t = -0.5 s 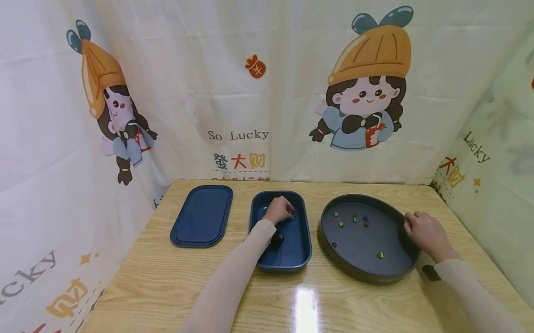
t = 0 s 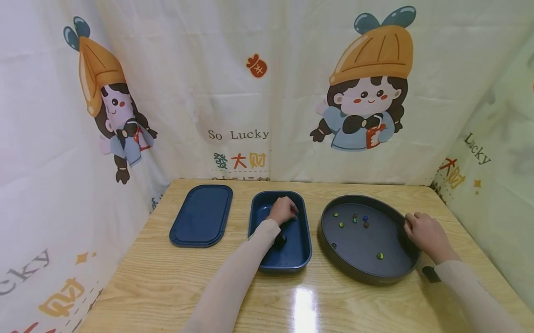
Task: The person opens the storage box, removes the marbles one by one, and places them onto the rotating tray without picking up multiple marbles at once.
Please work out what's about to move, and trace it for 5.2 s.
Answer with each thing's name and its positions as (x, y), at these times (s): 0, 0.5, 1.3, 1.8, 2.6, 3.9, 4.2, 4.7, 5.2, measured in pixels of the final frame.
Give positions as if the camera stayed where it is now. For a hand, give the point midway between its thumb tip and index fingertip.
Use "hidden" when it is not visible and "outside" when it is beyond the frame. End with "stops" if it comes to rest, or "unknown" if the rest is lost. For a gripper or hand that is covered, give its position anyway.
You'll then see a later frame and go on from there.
dark green glass marble: hidden hidden (305, 190) (331, 188) (371, 212) (372, 240) stops
left hand: (298, 217) (298, 214) (308, 190) (334, 190) (375, 214) (375, 242) (375, 245) (379, 230) (349, 204)

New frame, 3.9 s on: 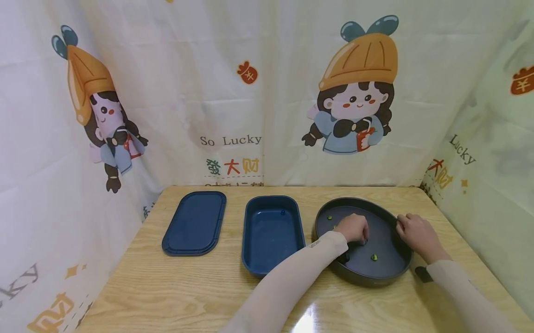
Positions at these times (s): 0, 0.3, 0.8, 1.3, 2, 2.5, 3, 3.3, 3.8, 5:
blue glass marble: (282, 213) (282, 213) (282, 213) (282, 213) (282, 213) (282, 213) (282, 213) (283, 214) (284, 215) (304, 200)
left hand: (368, 244) (368, 246) (372, 232) (341, 206) (294, 202) (287, 210) (283, 214) (284, 214) (286, 215) (307, 204)

